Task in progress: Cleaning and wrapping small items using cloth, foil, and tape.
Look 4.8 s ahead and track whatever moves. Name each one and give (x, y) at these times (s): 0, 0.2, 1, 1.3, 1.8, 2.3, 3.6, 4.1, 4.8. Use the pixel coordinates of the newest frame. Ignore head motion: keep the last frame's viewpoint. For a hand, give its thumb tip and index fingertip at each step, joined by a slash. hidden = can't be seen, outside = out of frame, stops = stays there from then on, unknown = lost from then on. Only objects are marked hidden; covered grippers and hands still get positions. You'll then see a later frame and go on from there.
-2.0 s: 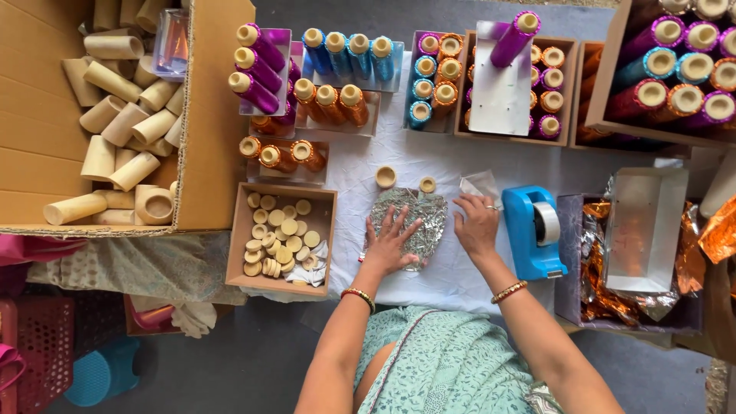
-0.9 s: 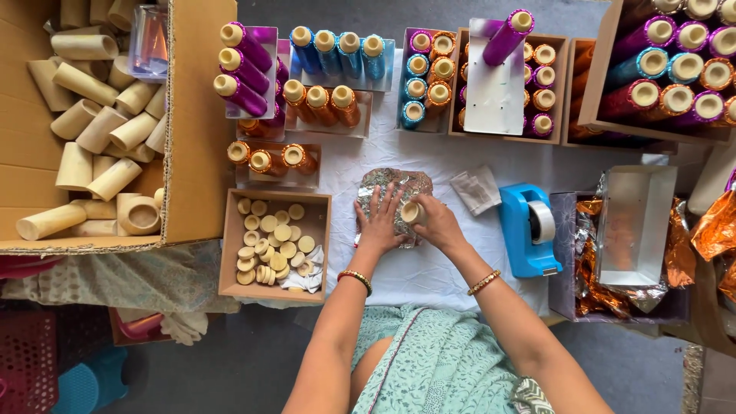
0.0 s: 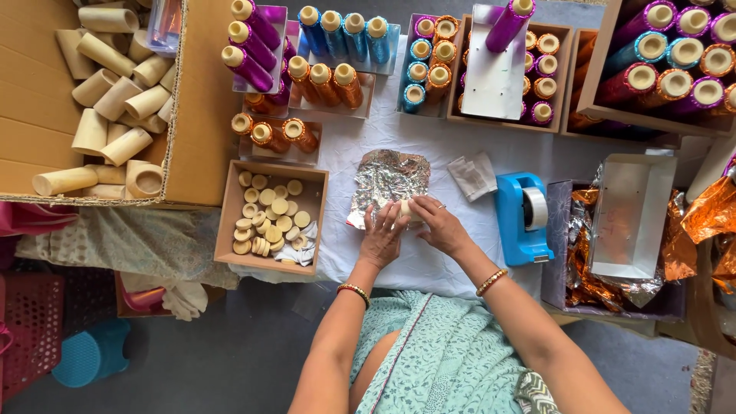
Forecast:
wooden cylinder: (404, 212) (407, 210) (413, 212) (414, 209) (414, 204) (414, 197) hidden hidden hidden
left hand: (397, 230)/(407, 214) (398, 225)/(403, 219) (409, 221)/(410, 207) (407, 215)/(409, 204) (408, 212)/(407, 204) (410, 203)/(406, 194) (407, 200)/(412, 189) (407, 195)/(412, 178) (411, 190)/(409, 174)
right hand: (419, 234)/(410, 203) (420, 237)/(410, 203) (416, 226)/(413, 202) (417, 223)/(414, 200) (419, 217)/(417, 198) (419, 217)/(412, 207) (419, 207)/(413, 194) (421, 198)/(415, 184) (423, 188)/(414, 173)

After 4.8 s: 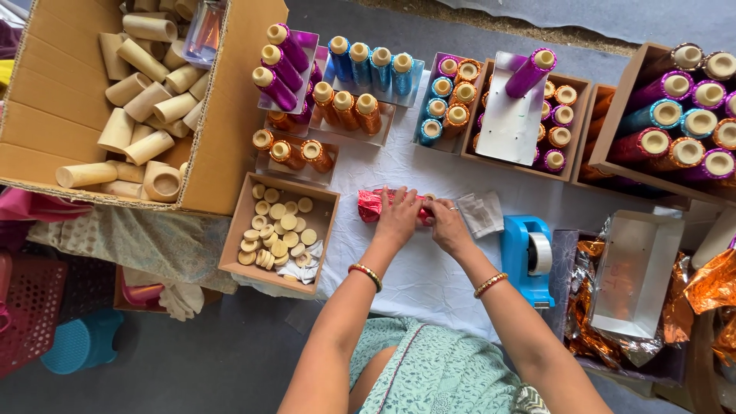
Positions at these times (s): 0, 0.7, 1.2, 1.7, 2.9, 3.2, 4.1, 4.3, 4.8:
purple foil-wrapped bottle: (530, 74) (528, 70) (482, 78) (284, 166) (295, 167) (299, 167) (298, 160) stops
left hand: (419, 219)/(419, 203) (422, 223)/(420, 203) (424, 222)/(424, 202) (430, 211)/(429, 203) (435, 213)/(431, 203) (433, 213)/(430, 203) (428, 217)/(430, 198) (424, 220)/(427, 203) (414, 221)/(418, 205)
right hand: (431, 218)/(424, 202) (520, 78)/(563, 51) (482, 85)/(503, 60) (293, 179)/(282, 152) (305, 176)/(293, 151) (309, 175)/(297, 152) (342, 168)/(333, 135) (411, 206)/(406, 191) (420, 228)/(423, 208)

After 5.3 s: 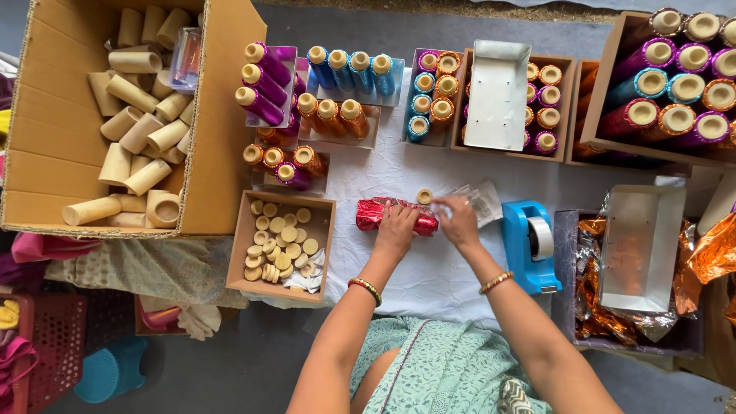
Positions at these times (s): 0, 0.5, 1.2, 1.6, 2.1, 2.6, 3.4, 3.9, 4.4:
left hand: (415, 235)/(417, 214) (416, 237)/(415, 216) (414, 224)/(414, 212) (363, 198)/(370, 191) (410, 235)/(415, 216) (411, 233)/(412, 217) (413, 214)/(414, 216) stops
right hand: (431, 214)/(429, 203) (445, 198)/(438, 183) (419, 235)/(421, 218) (416, 236)/(419, 217) (418, 240)/(421, 226) (419, 236)/(422, 224) (417, 236)/(420, 224) (417, 240)/(420, 223) (418, 246)/(425, 223)

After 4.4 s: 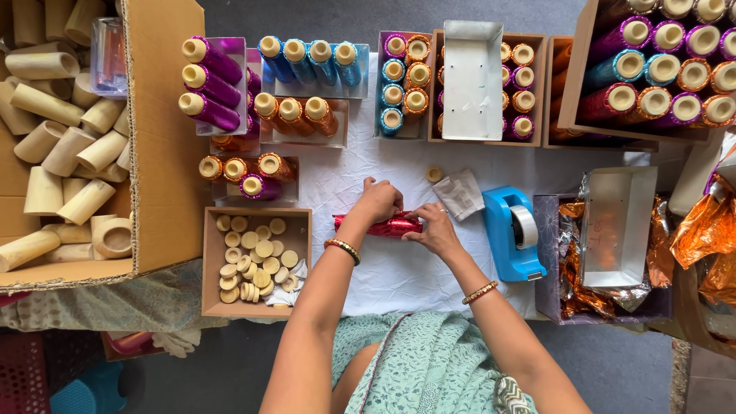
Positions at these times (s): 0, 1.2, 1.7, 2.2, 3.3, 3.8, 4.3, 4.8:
left hand: (395, 210)/(397, 211) (397, 236)/(397, 221) (391, 231)/(392, 217) (392, 233)/(392, 218) (390, 233)/(391, 217) (387, 232)/(388, 217) (391, 233)/(393, 219) (390, 234)/(394, 225)
right hand: (403, 242)/(408, 217) (403, 237)/(408, 217) (485, 254)/(480, 250) (525, 268)/(533, 262) (528, 277)/(545, 274) (507, 290)/(512, 277) (409, 224)/(404, 220) (401, 216)/(395, 202)

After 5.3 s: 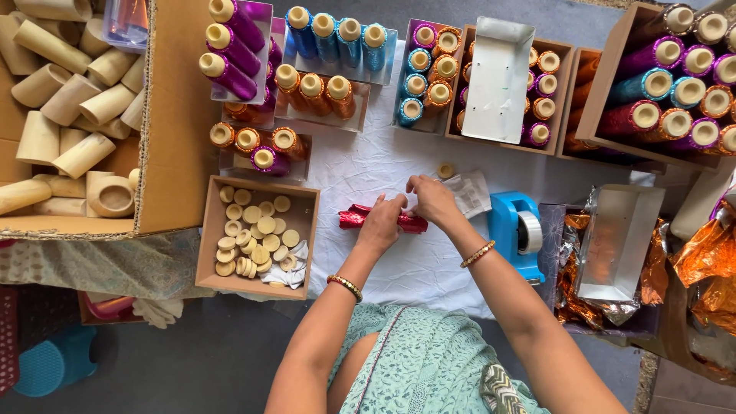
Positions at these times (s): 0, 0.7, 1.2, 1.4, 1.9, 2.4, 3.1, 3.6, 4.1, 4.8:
red and silver foil sheet: (383, 220) (377, 218) (415, 216) (417, 193) (419, 190) (401, 191) (410, 185) (409, 188) (409, 192) (408, 197)
left hand: (398, 225)/(404, 207) (396, 223)/(398, 201) (392, 194)/(395, 179) (395, 194)/(398, 175) (404, 191)/(403, 180) (408, 191)/(401, 182) (408, 191)/(402, 183) (405, 195)/(404, 181) (407, 195)/(406, 189) (406, 191)/(405, 187)
right hand: (410, 211)/(410, 191) (413, 233)/(402, 208) (415, 217)/(412, 194) (413, 211)/(416, 187) (427, 202)/(427, 173) (414, 191)/(417, 185) (416, 191)/(419, 180) (413, 194)/(415, 183) stops

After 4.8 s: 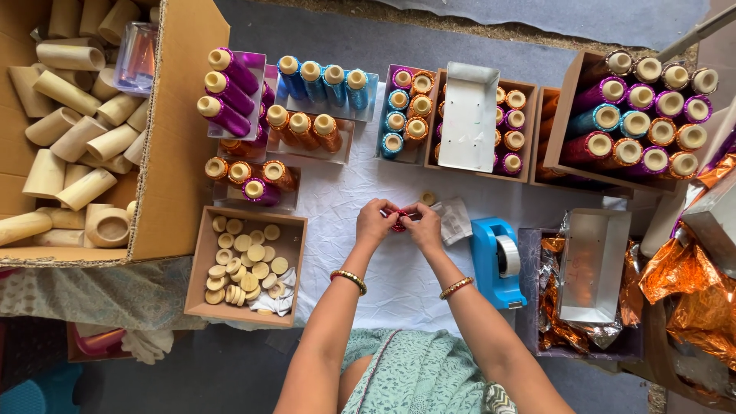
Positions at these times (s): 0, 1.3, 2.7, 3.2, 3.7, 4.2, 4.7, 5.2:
red and silver foil sheet: (398, 220) (397, 215) (389, 192) (377, 176) stops
round wooden cap: (429, 198) (429, 198) (429, 198) (429, 198) (429, 198) (429, 198) (398, 233) (414, 232)
small white cloth: (454, 220) (454, 220) (454, 220) (454, 220) (454, 220) (441, 231) (428, 242) (405, 255)
left hand: (396, 214)/(395, 210) (394, 215)/(393, 208) (385, 194)/(376, 178) (367, 220)/(358, 202) (377, 242)/(373, 226) (380, 247)/(379, 232) (400, 236)/(400, 224) (403, 226)/(409, 218)
right hand: (402, 216)/(404, 211) (402, 214)/(402, 209) (395, 190)/(394, 183) (392, 173)/(392, 164) (418, 209)/(416, 191) (429, 224)/(430, 198) (422, 245)/(419, 234) (401, 242)/(398, 240)

